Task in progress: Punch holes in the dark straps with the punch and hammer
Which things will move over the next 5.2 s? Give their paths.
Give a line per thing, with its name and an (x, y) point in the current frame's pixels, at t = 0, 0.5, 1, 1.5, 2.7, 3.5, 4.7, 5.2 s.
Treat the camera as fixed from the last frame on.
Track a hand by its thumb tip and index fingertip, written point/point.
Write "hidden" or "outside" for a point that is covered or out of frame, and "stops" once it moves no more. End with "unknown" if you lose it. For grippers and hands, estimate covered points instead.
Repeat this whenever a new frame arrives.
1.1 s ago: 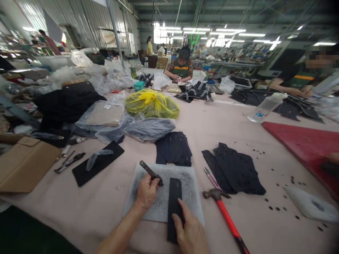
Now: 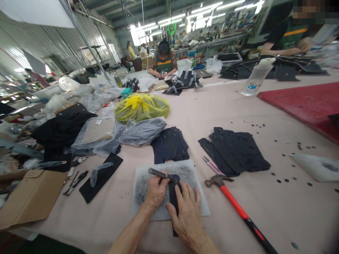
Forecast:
metal hole punch: (163, 175) (165, 177) (167, 176) (166, 175) (171, 175) (174, 173) (174, 173) (164, 170)
left hand: (168, 177)/(171, 176) (171, 179)/(174, 178) (172, 178)/(175, 177) (173, 178)/(176, 177) (173, 179)/(177, 177) stops
right hand: (173, 203)/(175, 186) (181, 207)/(175, 189) (182, 207)/(176, 188) (181, 205)/(177, 187) (186, 205)/(181, 192) (234, 220)/(235, 232) unknown

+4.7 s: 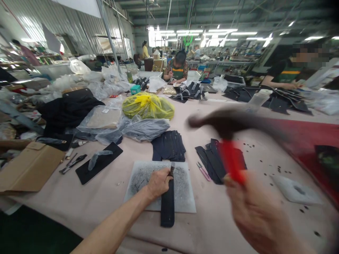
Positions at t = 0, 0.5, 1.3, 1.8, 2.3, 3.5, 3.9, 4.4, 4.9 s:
metal hole punch: (172, 170) (164, 165) (151, 157) (156, 171) (158, 173) (158, 172) (156, 172) (158, 173) (160, 181)
dark strap: (168, 200) (168, 199) (168, 199) (168, 198) (169, 199) (169, 198) (169, 189) (169, 177) (170, 175)

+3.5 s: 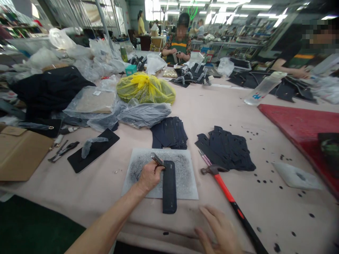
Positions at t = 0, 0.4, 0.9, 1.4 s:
metal hole punch: (157, 160) (155, 161) (158, 162) (160, 170)
dark strap: (169, 187) (170, 178) (169, 166) (171, 164)
left hand: (162, 166)/(165, 164) (161, 166)/(165, 165) (164, 168)/(168, 167) (167, 174)/(171, 174)

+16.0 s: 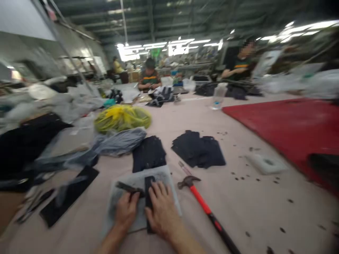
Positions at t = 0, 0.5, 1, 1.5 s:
metal hole punch: (130, 189) (133, 179) (138, 180) (139, 179)
left hand: (144, 186)/(143, 182) (138, 183)/(141, 183) (142, 183)/(146, 182) (144, 182)/(147, 180)

